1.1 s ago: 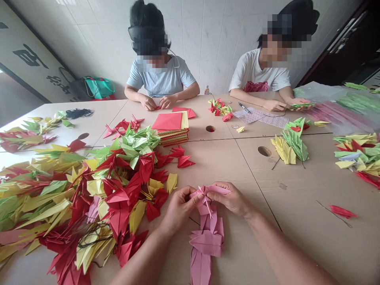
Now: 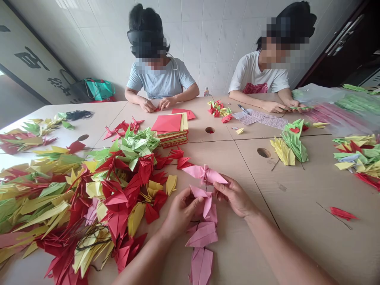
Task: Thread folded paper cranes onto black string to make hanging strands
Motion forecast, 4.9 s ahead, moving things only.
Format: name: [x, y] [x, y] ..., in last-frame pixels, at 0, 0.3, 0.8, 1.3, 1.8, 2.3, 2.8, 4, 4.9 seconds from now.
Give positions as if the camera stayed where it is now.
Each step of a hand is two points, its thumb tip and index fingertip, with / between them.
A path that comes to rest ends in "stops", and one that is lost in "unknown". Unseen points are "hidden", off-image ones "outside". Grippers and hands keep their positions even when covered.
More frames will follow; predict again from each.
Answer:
strand of pink paper cranes on black string: [205, 217] [202, 218] [204, 216] [208, 220] [208, 219] [209, 219] [211, 222] [211, 220] [213, 214]
left hand: [205, 197]/[206, 197] [197, 189]/[196, 195] [191, 186]/[191, 193] [188, 185]/[189, 190] [195, 188]/[195, 189] [197, 190]/[197, 188] [203, 196]/[200, 192] [199, 191]/[200, 192] [212, 207]/[206, 185]
right hand: [213, 183]/[208, 179] [208, 188]/[205, 177] [204, 202]/[207, 194] [207, 204]/[209, 209] [201, 202]/[201, 205] [203, 196]/[205, 203] [203, 196]/[201, 203] [201, 200]/[202, 205] [213, 183]/[208, 183]

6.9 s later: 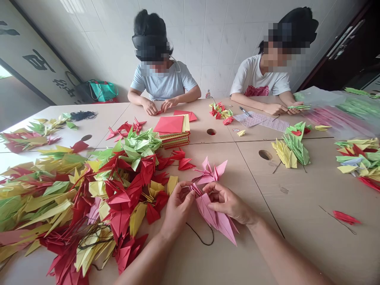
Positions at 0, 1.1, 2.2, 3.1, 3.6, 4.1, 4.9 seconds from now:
left hand: [196, 189]/[194, 185] [194, 188]/[191, 190] [209, 203]/[208, 199] [200, 191]/[198, 188] [199, 192]/[200, 190] [202, 195]/[199, 191] [202, 196]/[198, 191]
right hand: [208, 205]/[204, 192] [204, 194]/[206, 196] [215, 191]/[223, 198] [211, 192]/[219, 200] [205, 194]/[205, 196] [206, 191]/[208, 200] [203, 197]/[203, 201]

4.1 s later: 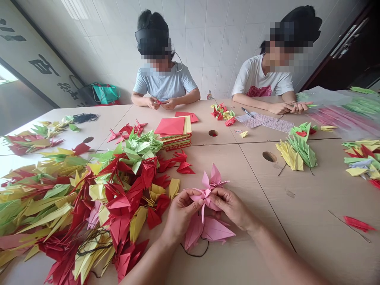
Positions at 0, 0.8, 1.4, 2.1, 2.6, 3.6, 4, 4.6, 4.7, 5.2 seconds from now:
strand of pink paper cranes on black string: [207, 205] [207, 205] [207, 206] [213, 192] [211, 190] [206, 188] [205, 189] [208, 191] [208, 191] [212, 192]
left hand: [205, 200]/[201, 195] [205, 200]/[200, 195] [206, 202]/[199, 198] [209, 207]/[206, 192] [201, 200]/[206, 200] [192, 189]/[193, 193] [192, 190]/[191, 195] [201, 196]/[197, 201] [201, 196]/[197, 201] [204, 199]/[205, 193]
right hand: [209, 195]/[211, 204] [205, 202]/[206, 205] [205, 203]/[204, 203] [217, 188]/[214, 171] [209, 199]/[208, 178] [208, 208]/[205, 189] [208, 204]/[208, 211] [206, 206]/[205, 206] [207, 204]/[206, 206] [216, 195]/[215, 200]

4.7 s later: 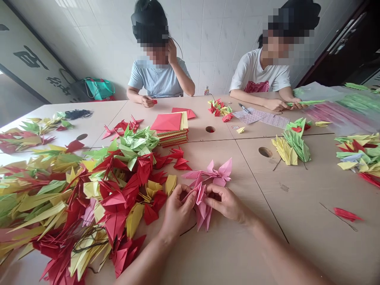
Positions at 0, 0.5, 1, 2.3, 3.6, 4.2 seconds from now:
left hand: [197, 192]/[193, 197] [200, 195]/[201, 189] [193, 195]/[199, 191] [201, 192]/[198, 199] [200, 195]/[201, 191] [205, 198]/[204, 194]
right hand: [203, 199]/[202, 201] [211, 190]/[211, 195] [213, 191]/[213, 198] [203, 198]/[199, 198] [204, 205]/[197, 183] [202, 199]/[205, 200]

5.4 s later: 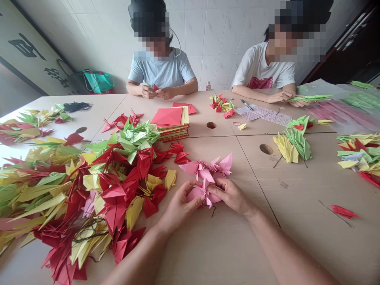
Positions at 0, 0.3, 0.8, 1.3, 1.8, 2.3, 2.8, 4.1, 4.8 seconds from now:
strand of pink paper cranes on black string: [205, 176] [205, 176] [204, 176] [205, 176] [205, 177] [206, 178] [205, 177] [201, 181] [200, 186]
left hand: [206, 195]/[204, 188] [202, 190]/[199, 184] [204, 193]/[198, 188] [204, 198]/[197, 189] [205, 200]/[197, 190] [204, 191]/[201, 194] [198, 185]/[195, 188] [192, 184]/[187, 175] [193, 185]/[189, 176]
right hand: [206, 186]/[213, 193] [211, 186]/[209, 187] [204, 191]/[199, 193] [207, 192]/[201, 196] [206, 193]/[201, 194] [206, 188]/[208, 196] [207, 187]/[209, 195] unknown

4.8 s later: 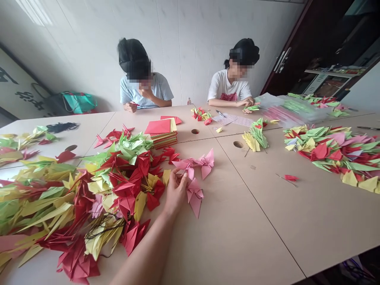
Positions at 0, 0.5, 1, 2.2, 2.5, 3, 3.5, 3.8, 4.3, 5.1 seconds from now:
strand of pink paper cranes on black string: [192, 174] [193, 170] [200, 176] [205, 199] [203, 200] [205, 200] [207, 202] [205, 202] [201, 203] [215, 200]
left hand: [187, 173]/[183, 169] [186, 172]/[182, 169] [189, 172]/[183, 169] [195, 213]/[194, 194] [183, 210]/[194, 200] [191, 207]/[193, 207] [189, 205]/[191, 206] [189, 206]/[191, 207] [190, 207]/[194, 206] [184, 199]/[187, 194]

